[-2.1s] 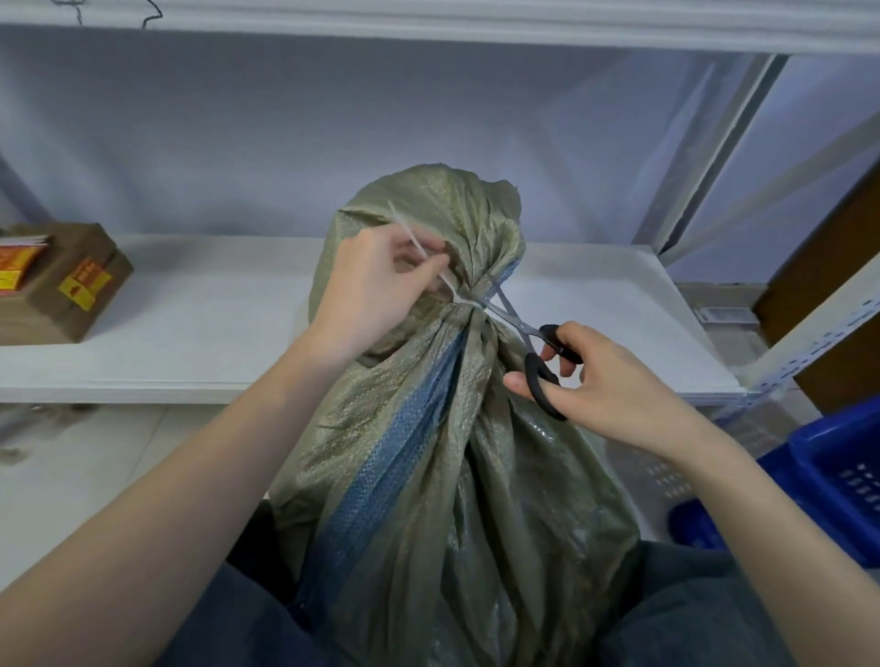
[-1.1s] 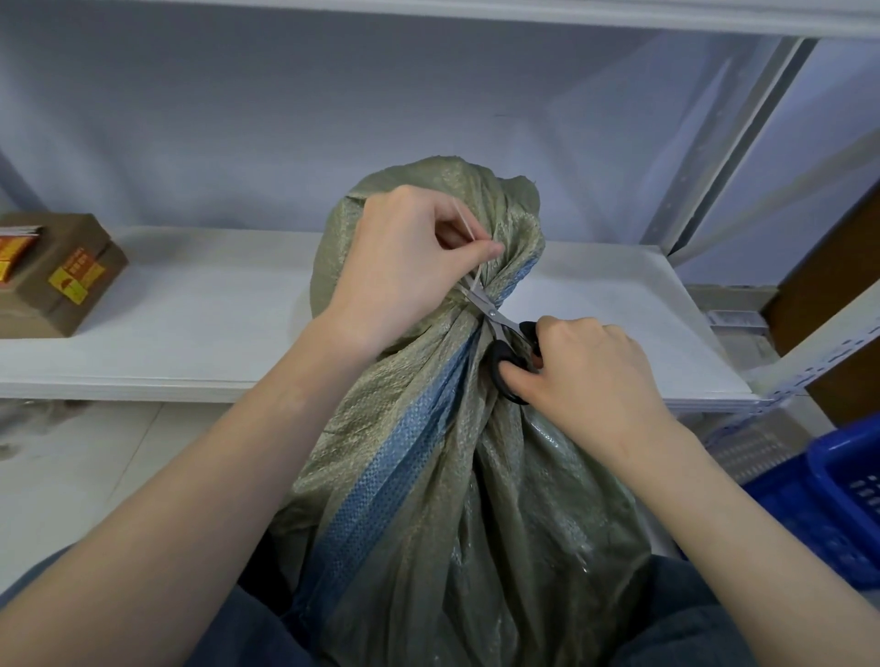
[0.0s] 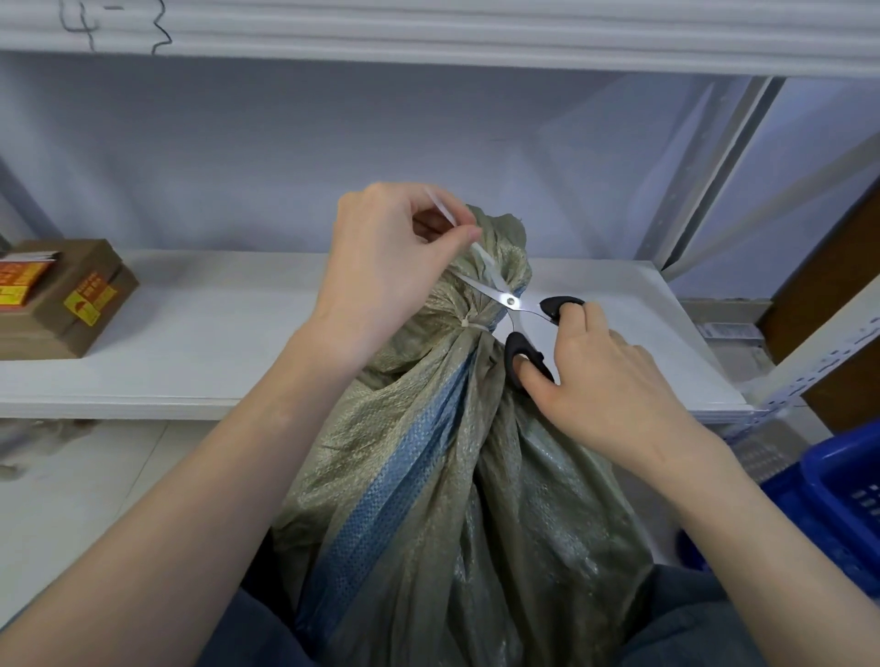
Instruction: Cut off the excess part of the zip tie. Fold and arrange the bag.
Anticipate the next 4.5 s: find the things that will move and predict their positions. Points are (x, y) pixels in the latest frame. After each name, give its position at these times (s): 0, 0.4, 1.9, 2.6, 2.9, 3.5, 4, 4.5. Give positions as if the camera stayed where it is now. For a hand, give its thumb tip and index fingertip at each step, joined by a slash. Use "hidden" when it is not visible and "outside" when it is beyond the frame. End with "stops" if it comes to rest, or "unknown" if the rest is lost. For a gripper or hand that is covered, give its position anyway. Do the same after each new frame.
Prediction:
black-handled scissors: (524, 316) (594, 220) outside stops
white zip tie tail: (452, 220) (454, 49) hidden outside hidden hidden hidden hidden
left hand: (479, 224)/(482, 229) (498, 54)/(481, 21) outside outside outside outside outside (433, 123)/(399, 18)
right hand: (509, 347)/(546, 310) (613, 238)/(625, 222) outside outside outside outside outside (542, 118)/outside

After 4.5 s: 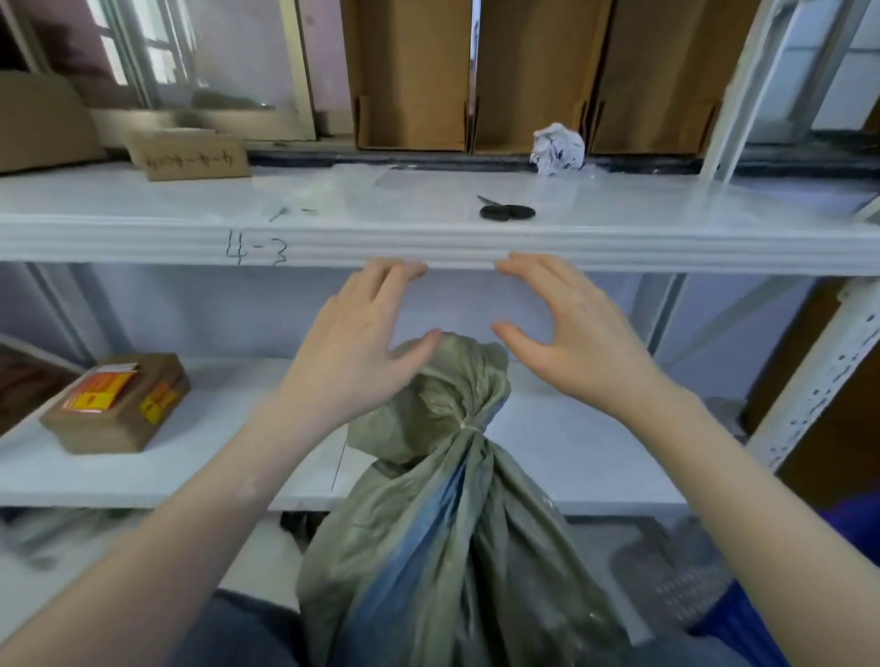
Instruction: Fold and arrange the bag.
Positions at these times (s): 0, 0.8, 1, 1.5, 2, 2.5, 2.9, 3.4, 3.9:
green woven sack with blue stripe: (454, 529) (455, 561) (454, 561) (459, 562) (456, 552) (455, 547) (447, 519) (457, 424) (462, 375)
left hand: (439, 329)/(421, 270) (469, 538)/(441, 471) (479, 543)/(450, 468) (468, 472)/(464, 448) (476, 419)/(478, 386) (505, 376)/(512, 329) (492, 313)/(484, 258) (502, 326)/(487, 291) (468, 324)/(456, 306)
right hand: (495, 322)/(495, 265) (461, 551)/(480, 468) (463, 550)/(464, 469) (470, 495)/(509, 436) (435, 518)/(480, 443) (474, 452)/(497, 415) (473, 400)/(500, 349) (482, 364)/(491, 314) (484, 339)/(512, 318)

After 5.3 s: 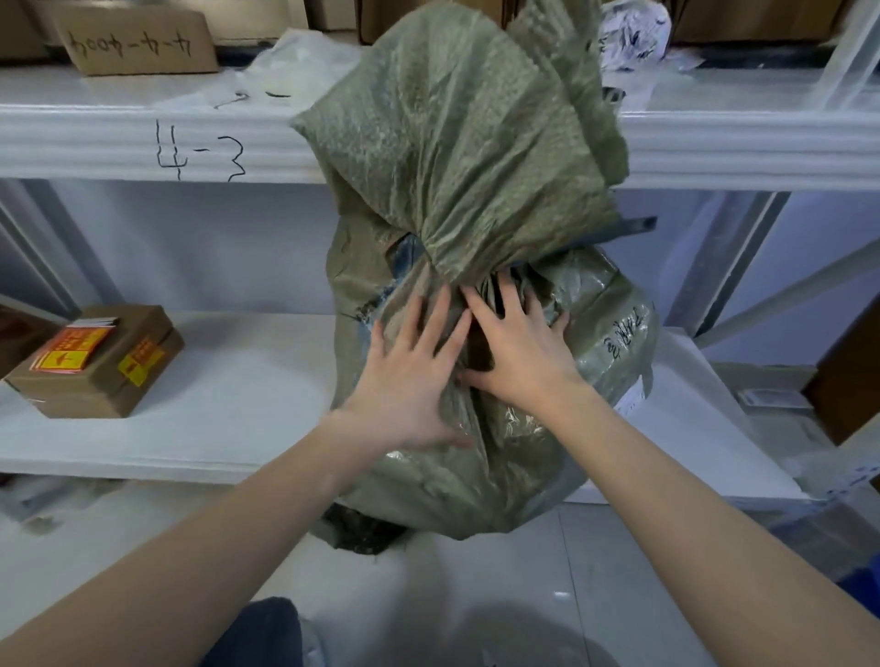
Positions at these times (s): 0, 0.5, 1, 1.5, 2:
green woven sack with blue stripe: (481, 323) (482, 329) (481, 338) (500, 381) (494, 333)
left hand: (468, 427)/(467, 298) (459, 379)/(455, 291) (451, 359)/(440, 298) (587, 311)/(578, 121) (485, 337)/(513, 260)
right hand: (457, 372)/(466, 276) (488, 336)/(495, 252) (498, 348)/(520, 259) (523, 365)/(549, 259) (521, 429)/(517, 330)

